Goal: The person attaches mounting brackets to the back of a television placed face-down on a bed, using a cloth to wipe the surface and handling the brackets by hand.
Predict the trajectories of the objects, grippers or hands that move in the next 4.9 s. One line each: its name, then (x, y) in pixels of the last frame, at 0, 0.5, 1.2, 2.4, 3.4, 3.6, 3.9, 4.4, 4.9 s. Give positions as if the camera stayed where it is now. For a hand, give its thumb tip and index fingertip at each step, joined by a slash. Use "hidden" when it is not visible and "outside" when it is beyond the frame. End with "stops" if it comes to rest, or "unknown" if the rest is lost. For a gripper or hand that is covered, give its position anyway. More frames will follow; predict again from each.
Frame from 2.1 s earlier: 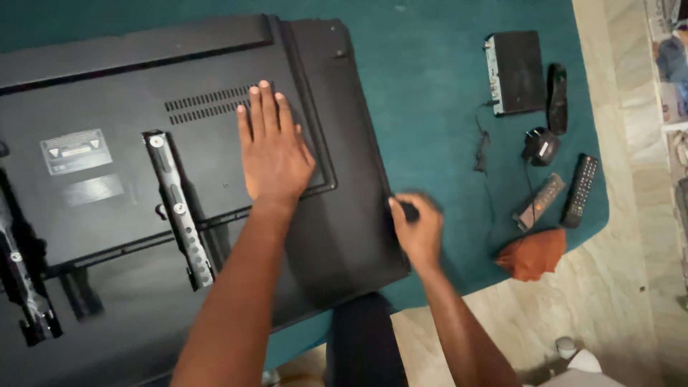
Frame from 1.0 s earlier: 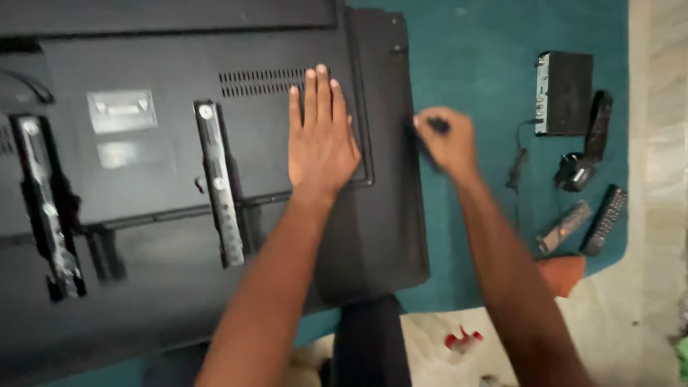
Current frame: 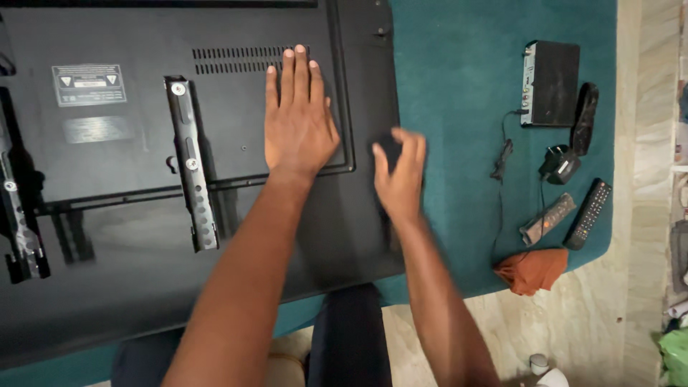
black wiping cloth: (391, 157) (383, 49) (394, 261) (378, 47) (338, 272) (318, 251) (345, 231) (374, 97) (370, 49)
right hand: (378, 146)/(395, 131) (373, 40)/(387, 26) (379, 258)/(389, 255) (363, 41)/(378, 33) (316, 295)/(300, 284) (290, 290)/(273, 267) (332, 232)/(335, 226) (358, 94)/(363, 82) (357, 52)/(358, 37)

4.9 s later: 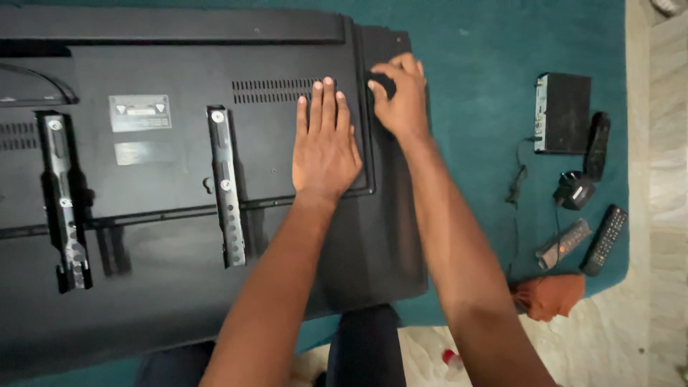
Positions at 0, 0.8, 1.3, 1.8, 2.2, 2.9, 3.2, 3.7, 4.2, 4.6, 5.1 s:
black wiping cloth: (385, 84) (385, 88) (376, 125) (367, 68) (365, 5) (380, 157) (380, 25) outside (194, 29) (311, 36) (351, 152)
left hand: (353, 130)/(339, 92) (354, 130)/(340, 92) (341, 133)/(340, 96) (329, 142)/(334, 97) (337, 145)/(339, 97) (287, 146)/(291, 125) (267, 158)/(241, 115) (270, 157)/(248, 118) (276, 157)/(251, 112) (270, 154)/(247, 117) (271, 157)/(249, 119)
right hand: (373, 85)/(374, 73) (370, 84)/(377, 72) (367, 125)/(382, 109) (361, 67)/(377, 54) (358, 2)/outside (369, 149)/(382, 139) (369, 15)/(383, 6) outside (161, 28)/(166, 10) (301, 38)/(297, 20) (339, 144)/(336, 132)

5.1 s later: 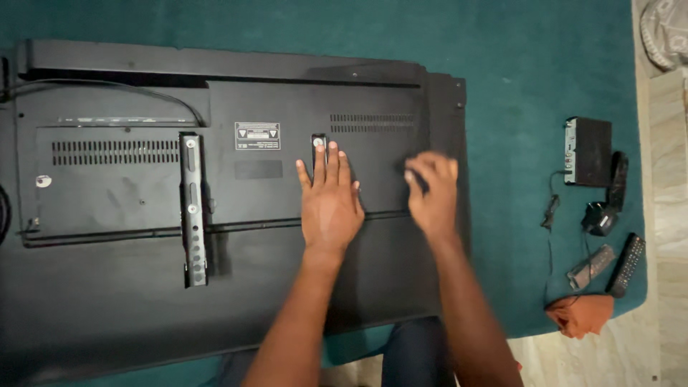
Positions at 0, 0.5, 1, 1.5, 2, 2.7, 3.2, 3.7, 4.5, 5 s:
black wiping cloth: (420, 181) (422, 154) (421, 109) (421, 214) (412, 103) (411, 236) (406, 183) (403, 106) (399, 176) (417, 99)
right hand: (409, 174)/(410, 164) (411, 154)/(410, 145) (411, 113)/(410, 102) (413, 214)/(410, 201) (403, 103)/(404, 90) (400, 240)/(397, 228) (400, 183)/(398, 170) (393, 105)/(394, 93) (392, 176)/(389, 164) (412, 99)/(414, 87)

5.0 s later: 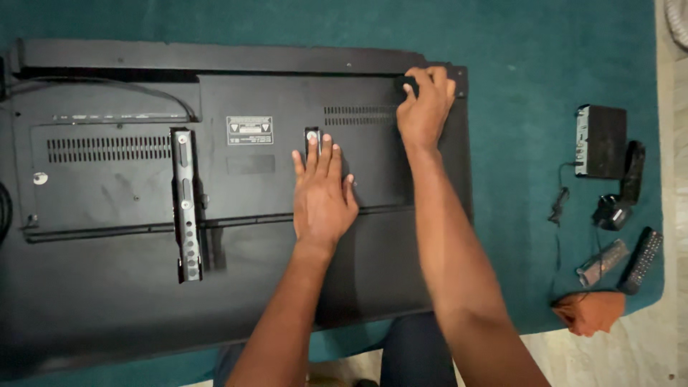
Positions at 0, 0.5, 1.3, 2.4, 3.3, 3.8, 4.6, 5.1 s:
black wiping cloth: (412, 87) (358, 90) (388, 214) (370, 120) (375, 197) (360, 89) (369, 202) (363, 192)
left hand: (348, 177)/(334, 145) (337, 186)/(335, 147) (339, 193)/(336, 148) (346, 201)/(335, 148) (345, 196)/(337, 149) (349, 202)/(339, 149) (334, 186)/(324, 137) (336, 190)/(323, 141)
right hand: (407, 88)/(408, 75) (354, 93)/(354, 78) (385, 215)/(379, 202) (364, 120)/(361, 109) (370, 200)/(364, 187) (355, 91)/(351, 74) (362, 211)/(348, 197) (360, 195)/(351, 182)

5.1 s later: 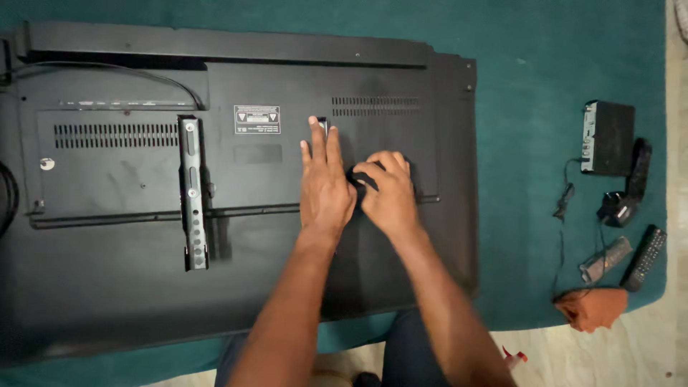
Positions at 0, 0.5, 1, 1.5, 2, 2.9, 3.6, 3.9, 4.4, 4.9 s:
black wiping cloth: (369, 178) (365, 178) (375, 178) (383, 166) (383, 161) (378, 170) (433, 222) (435, 220) (409, 207) (363, 206)
left hand: (342, 176)/(331, 126) (339, 167)/(333, 136) (349, 151)/(333, 137) (346, 151)/(330, 134) (343, 151)/(328, 134) (337, 164)/(329, 135) (356, 171)/(336, 133) (361, 179)/(336, 136) (325, 217)/(314, 184) (328, 232)/(323, 243)
right hand: (366, 182)/(357, 168) (361, 181)/(358, 163) (373, 194)/(359, 179) (376, 198)/(361, 187) (375, 195)/(357, 184) (387, 181)/(370, 178) (432, 217)/(446, 210) (438, 213)/(453, 206) (397, 212)/(392, 197) (360, 216)/(349, 197)

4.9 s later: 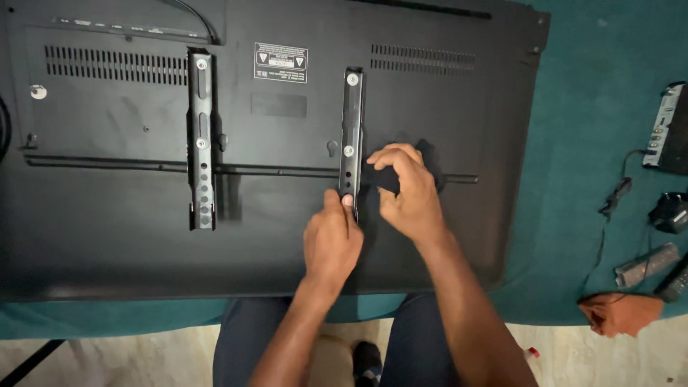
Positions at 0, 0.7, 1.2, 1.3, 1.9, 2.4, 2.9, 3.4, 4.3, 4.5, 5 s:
black wiping cloth: (393, 175) (389, 89) (391, 157) (392, 141) (389, 58) (417, 164) (393, 21) (397, 111) (401, 111) (424, 112) (452, 119)
left hand: (348, 198)/(341, 208) (350, 198)/(339, 209) (351, 197)/(341, 207) (350, 196)/(340, 206) (351, 197)/(341, 206) (351, 197)/(343, 206) (353, 198)/(341, 206) (351, 196)/(342, 203) (349, 196)/(341, 201) (349, 196)/(340, 204) (371, 113)/(343, 67)
right hand: (387, 185)/(379, 163) (390, 96)/(380, 60) (390, 170)/(377, 146) (392, 152)/(380, 125) (386, 70)/(384, 40) (409, 178)/(399, 144) (386, 24)/(400, 1) (382, 108)/(397, 90) (388, 115)/(402, 97) (403, 107)/(419, 97) (463, 107)/(454, 99)

